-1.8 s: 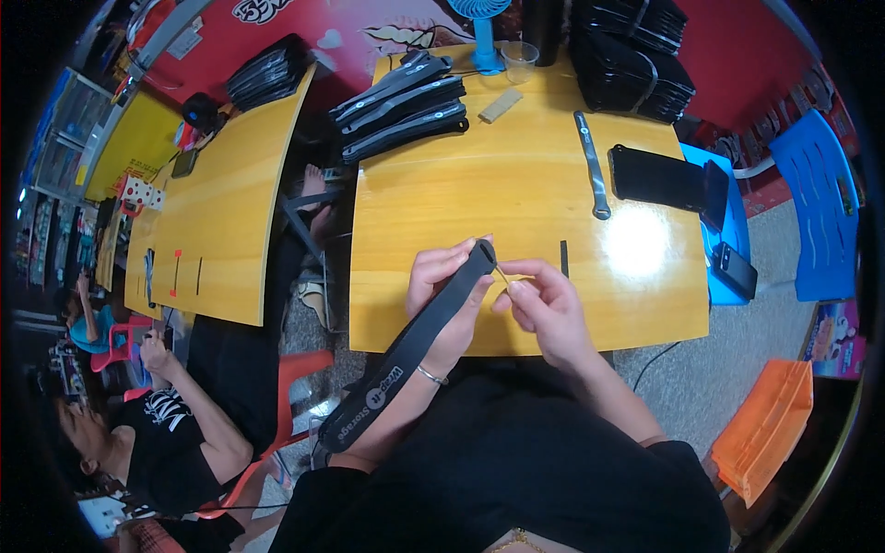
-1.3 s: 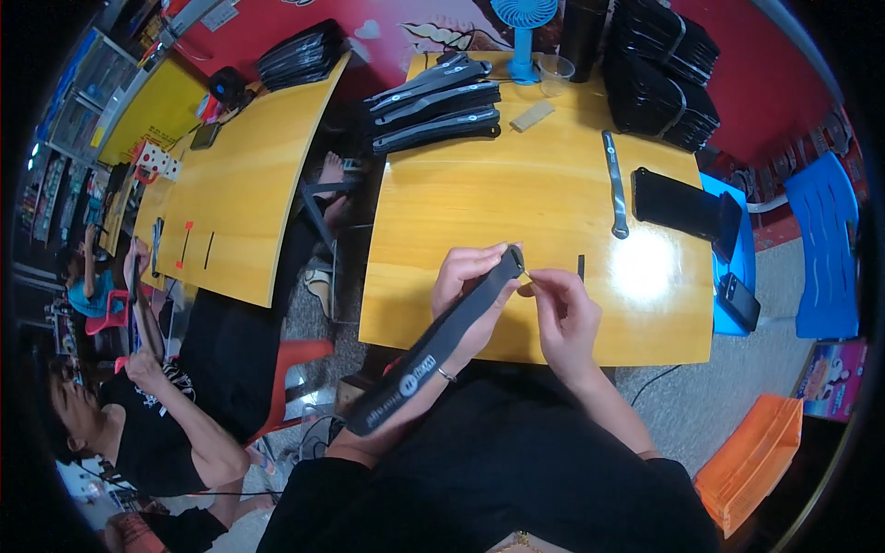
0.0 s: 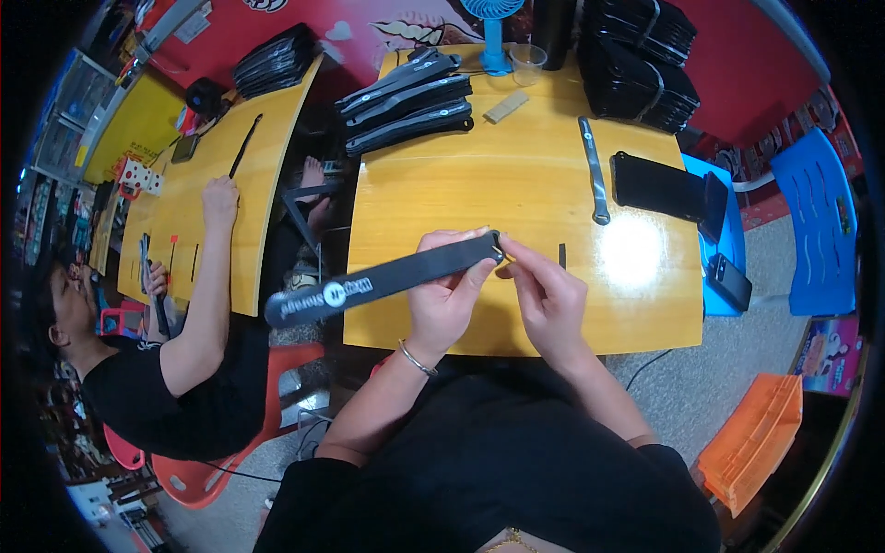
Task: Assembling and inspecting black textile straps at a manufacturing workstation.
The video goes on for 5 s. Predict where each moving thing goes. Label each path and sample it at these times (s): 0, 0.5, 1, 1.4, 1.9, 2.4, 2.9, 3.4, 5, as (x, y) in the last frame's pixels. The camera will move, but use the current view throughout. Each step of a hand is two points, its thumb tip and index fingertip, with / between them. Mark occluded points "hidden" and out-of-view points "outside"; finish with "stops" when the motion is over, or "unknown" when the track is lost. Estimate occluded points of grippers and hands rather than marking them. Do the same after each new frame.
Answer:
bundle of black logo straps: (387, 279) (408, 190) (413, 185) (439, 171) (432, 174) (472, 173) (494, 216) (460, 297) (382, 240)
single black logo strap: hidden hidden hidden hidden hidden hidden hidden (601, 226) (565, 160)
thin wooden pick: (503, 254) (496, 245) (494, 240) (497, 253) (547, 270) (541, 275) (534, 281) (709, 170) (506, 274)
left hand: (496, 262)/(478, 234) (493, 248)/(487, 214) (503, 246)/(479, 194) (493, 265)/(496, 229) (494, 255)/(492, 224) (504, 272)/(514, 250) (503, 309)/(511, 280) (427, 336)/(432, 337) (484, 262)/(467, 225)
right hand: (516, 262)/(511, 234) (520, 257)/(510, 238) (517, 250)/(513, 235) (526, 257)/(524, 244) (531, 285)/(533, 253) (519, 275)/(513, 261) (523, 283)/(519, 278) (683, 164)/(677, 165) (529, 288)/(514, 250)

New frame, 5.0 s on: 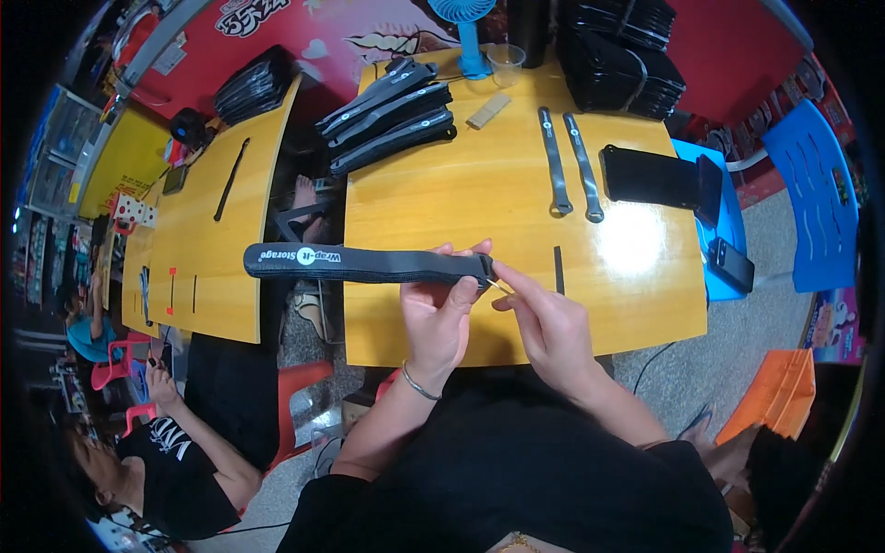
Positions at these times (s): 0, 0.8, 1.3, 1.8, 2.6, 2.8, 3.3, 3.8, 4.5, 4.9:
bundle of black logo straps: (371, 265) (374, 298) (437, 376) (372, 257) (388, 220) (404, 212) (461, 211) (494, 254) (479, 306) (325, 259)
single black logo strap: hidden hidden hidden hidden hidden hidden hidden (532, 260) (640, 237) (647, 127)
thin wooden pick: (499, 288) (496, 285) (487, 286) (482, 263) (481, 259) (473, 286) hidden hidden hidden hidden
left hand: (475, 279)/(455, 243) (482, 283)/(453, 250) (489, 291)/(461, 276) (471, 272)/(453, 236) (471, 274)/(463, 237) (466, 291)/(469, 266) (499, 302)/(506, 279) (480, 322)/(476, 314) (434, 336)/(444, 353) (337, 306)/(363, 307)
right hand: (524, 299)/(505, 263) (519, 299)/(503, 263) (504, 300)/(488, 269) (508, 273)/(496, 245) (514, 266)/(503, 248) (513, 292)/(503, 270) (499, 331)/(496, 291) (568, 248)/(559, 246) (747, 191)/(733, 185) (710, 116)/(700, 108)

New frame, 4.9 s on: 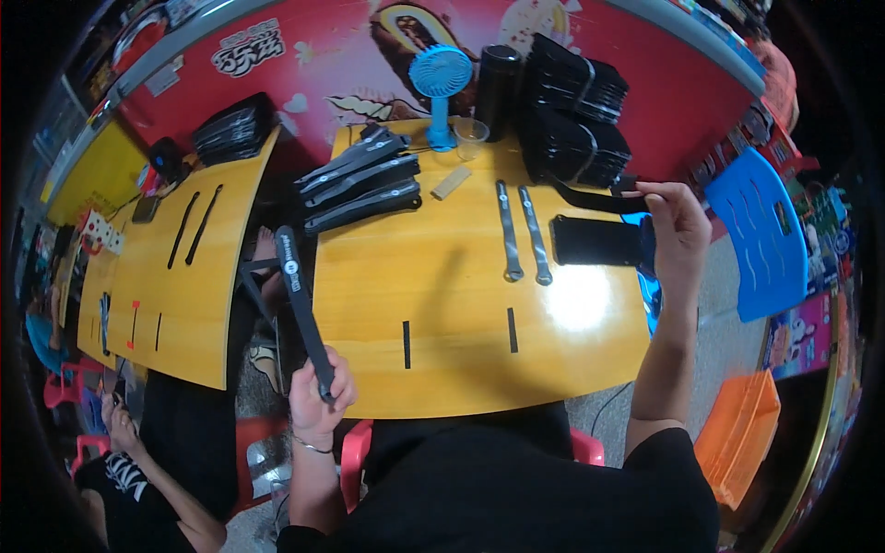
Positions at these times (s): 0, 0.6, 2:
bundle of black logo straps: (303, 311) (331, 305) (342, 314)
single black logo strap: (595, 200) (479, 227) (481, 240)
left hand: (313, 357)/(337, 359) (338, 349)/(363, 345) (347, 357)/(373, 354)
right hand: (648, 189)/(641, 183) (492, 267)/(494, 263) (464, 186)/(462, 182)

